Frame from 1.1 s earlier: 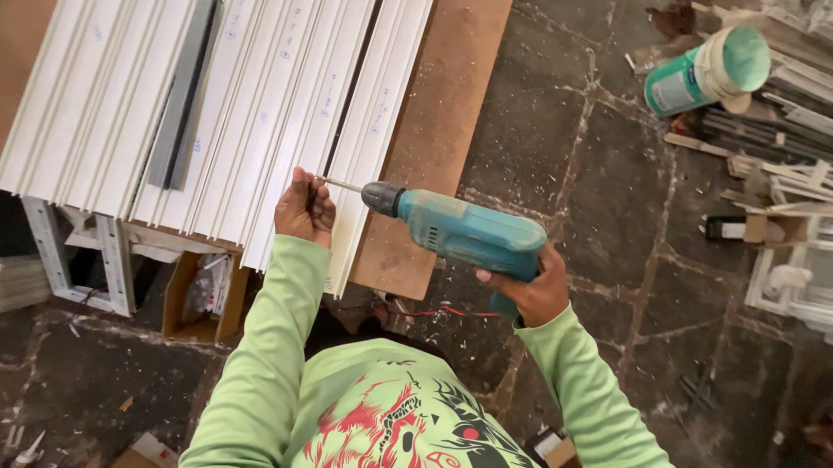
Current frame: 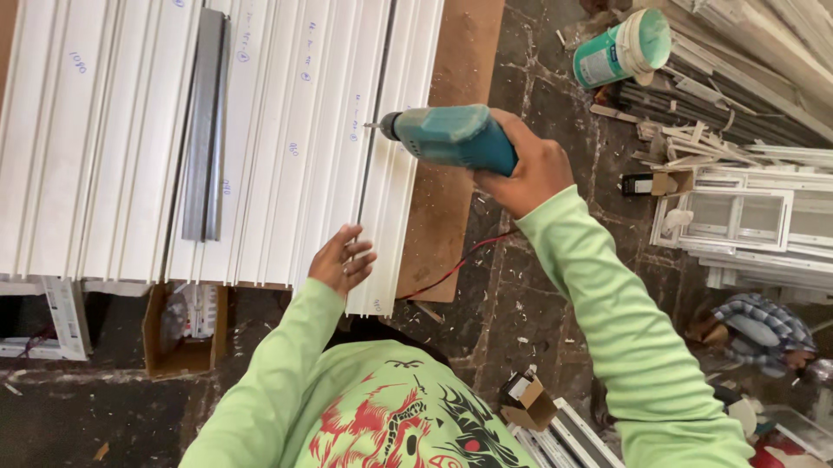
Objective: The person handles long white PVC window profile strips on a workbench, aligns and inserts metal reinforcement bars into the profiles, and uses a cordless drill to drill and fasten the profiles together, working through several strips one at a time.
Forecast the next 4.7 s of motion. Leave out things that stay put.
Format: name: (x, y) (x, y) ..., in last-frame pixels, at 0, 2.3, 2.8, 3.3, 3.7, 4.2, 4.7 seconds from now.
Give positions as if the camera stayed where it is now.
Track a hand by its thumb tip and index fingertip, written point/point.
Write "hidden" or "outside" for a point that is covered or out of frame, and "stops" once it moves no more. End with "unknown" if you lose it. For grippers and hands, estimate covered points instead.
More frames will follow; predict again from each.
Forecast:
teal electric drill: (449, 137) (385, 77) (389, 71) (406, 81) (420, 89) (379, 212) (255, 257)
right hand: (474, 174)/(483, 112) (410, 82)/(404, 62) (409, 80)/(403, 62) unknown

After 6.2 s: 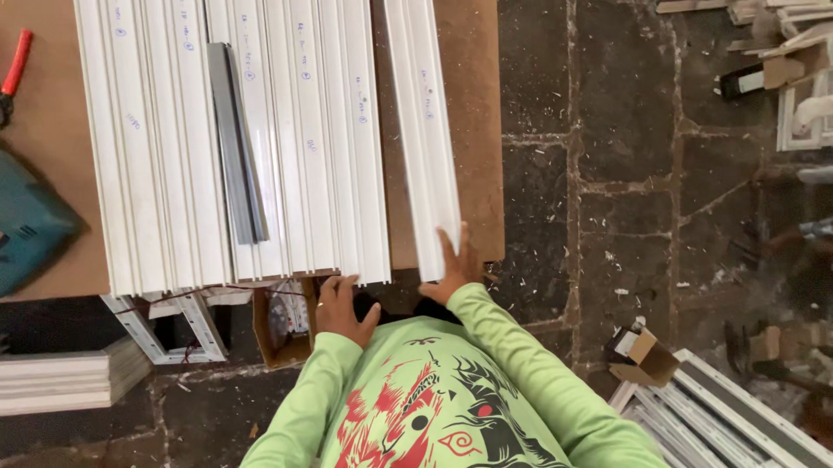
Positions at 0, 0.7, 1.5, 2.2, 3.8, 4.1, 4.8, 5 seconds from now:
short white PVC profile: (422, 110) (524, 132) (515, 143) (517, 167) (435, 132) (424, 120) stops
short white PVC profile: (354, 110) (360, 119) (388, 136) (410, 151) (413, 127) stops
left hand: (376, 306)/(352, 275) (395, 275)/(350, 254) (438, 286)/(412, 258) (445, 282)/(436, 276) (460, 282)/(428, 240) unknown
right hand: (426, 291)/(442, 228) (525, 255)/(486, 222) (522, 262)/(505, 218) (507, 294)/(517, 243) (438, 186)/(441, 134) (440, 217)/(427, 172) (432, 193)/(409, 137) (429, 160)/(419, 89)

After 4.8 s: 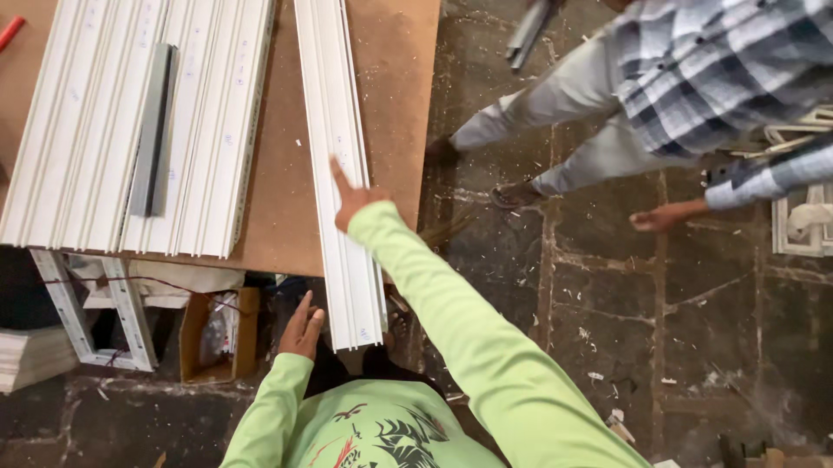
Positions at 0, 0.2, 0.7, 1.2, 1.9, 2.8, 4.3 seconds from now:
short white PVC profile: (351, 149) (351, 149) (367, 173) (365, 181) (396, 199) (396, 199) hidden
short white PVC profile: (336, 149) (336, 149) (359, 171) (358, 179) (387, 197) (387, 197) hidden
gray metal reinforcement bar: (148, 130) (148, 130) (148, 130) (148, 130) (148, 130) (165, 128) (338, 194)
gray metal reinforcement bar: (163, 133) (163, 133) (163, 133) (163, 133) (163, 133) (181, 135) (332, 202)
left hand: (322, 312)/(310, 289) (308, 321)/(295, 298) (279, 311)/(279, 295) (324, 299)/(331, 291) (268, 331)/(272, 321) (205, 197)/(173, 185) (313, 280)/(333, 288)
right hand: (354, 215)/(338, 159) (356, 183)/(351, 118) (392, 276)/(416, 277) (386, 290)/(394, 302) (434, 338)/(427, 331) (242, 282)/(249, 279) (346, 232)/(338, 236)

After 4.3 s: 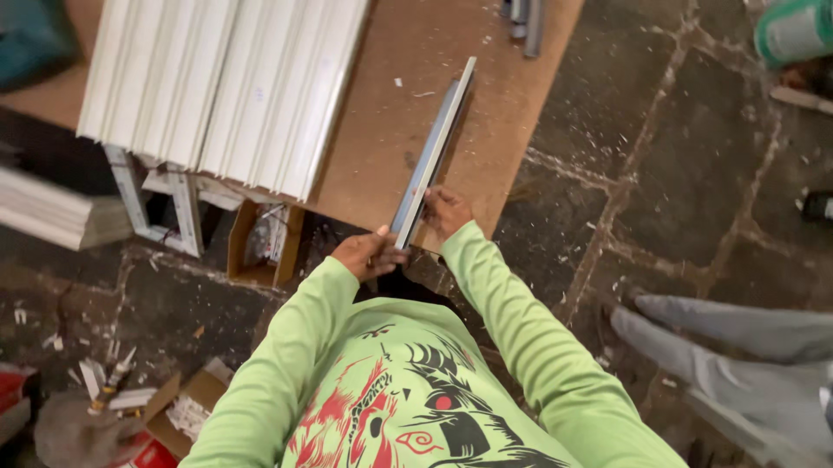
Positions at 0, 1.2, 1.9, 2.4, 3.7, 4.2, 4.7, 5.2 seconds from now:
gray metal reinforcement bar: (436, 153) (268, 279) (278, 274) (280, 272) (291, 272) (294, 269) (278, 266) (313, 241)
gray metal reinforcement bar: (424, 159) (399, 154) stops
long white PVC profile: (319, 58) (319, 58) (319, 58) (319, 58) (319, 58) (319, 58) (328, 76) (332, 54)
left hand: (381, 230)/(397, 240) (261, 350)/(247, 336) (272, 342)/(259, 329) (279, 339)/(264, 327) (290, 338)/(275, 327) (292, 335)/(276, 324) (287, 330)/(270, 315) (309, 303)/(297, 288)
right hand: (425, 188)/(415, 189) (278, 286)/(280, 291) (288, 279)/(289, 282) (289, 282)/(290, 281) (296, 287)/(299, 282) (317, 256)/(327, 264) (364, 135)/(373, 141) (373, 135)/(385, 142)

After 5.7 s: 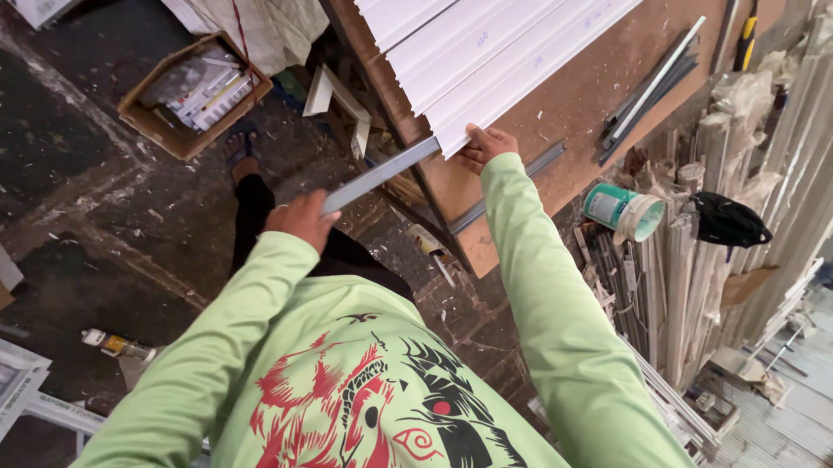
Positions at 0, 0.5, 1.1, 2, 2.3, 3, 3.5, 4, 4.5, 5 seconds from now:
gray metal reinforcement bar: (368, 181) (355, 182) (398, 160) hidden hidden hidden hidden hidden hidden hidden
gray metal reinforcement bar: (527, 172) (527, 172) (527, 172) (527, 172) (527, 172) (527, 172) (527, 172) (527, 172) (502, 184) (505, 175)
long white PVC profile: (547, 49) (545, 50) (540, 53) (522, 75) (521, 72) (515, 78) stops
left hand: (336, 213)/(321, 197) (355, 201)/(338, 191) (392, 171)/(368, 144) (387, 175)/(395, 150) (381, 181)/(387, 154) (377, 167)/(380, 151) (377, 174)/(376, 148) (364, 182)/(370, 151) (361, 100)/(339, 92) (399, 231)/(377, 207)
right hand: (470, 123)/(467, 131) (466, 120)/(463, 128) (453, 129)/(447, 136) (440, 128)/(435, 140) (433, 128)/(428, 140) (426, 126)/(420, 140) (425, 126)/(419, 141) (435, 128)/(429, 144) (446, 186)/(477, 183) (428, 193)/(433, 155)

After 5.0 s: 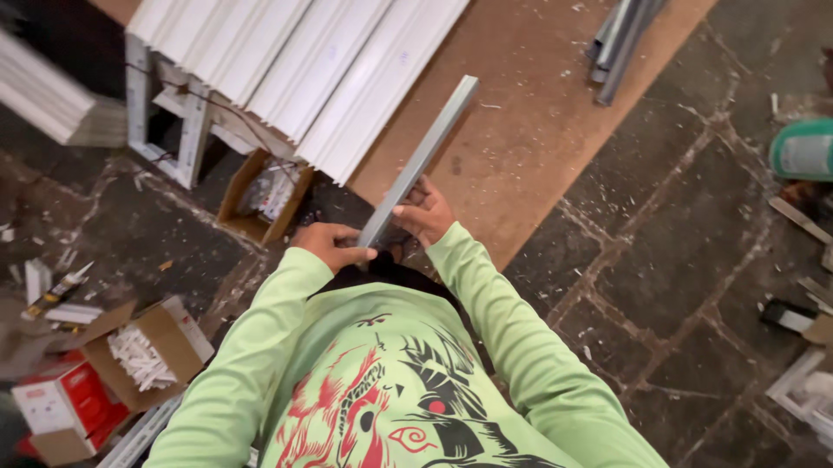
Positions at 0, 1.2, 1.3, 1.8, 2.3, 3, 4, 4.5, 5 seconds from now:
gray metal reinforcement bar: (416, 164) (253, 216) (251, 217) (251, 219) (254, 217) (255, 215) (244, 219) stops
left hand: (370, 256)/(357, 239) (232, 294)/(218, 277) (232, 293)/(218, 275) (228, 292)/(213, 276) (227, 292)/(213, 275) (230, 291)/(213, 274) (280, 112)/(282, 108) (288, 117)/(289, 112) (293, 115)/(292, 109)
right hand: (399, 212)/(401, 174) (255, 219)/(262, 218) (258, 216)/(265, 214) (260, 210)/(270, 205) (262, 207)/(268, 207) (261, 196)/(267, 198) (254, 184)/(265, 182) (262, 189)/(275, 186) (270, 168)/(281, 167)

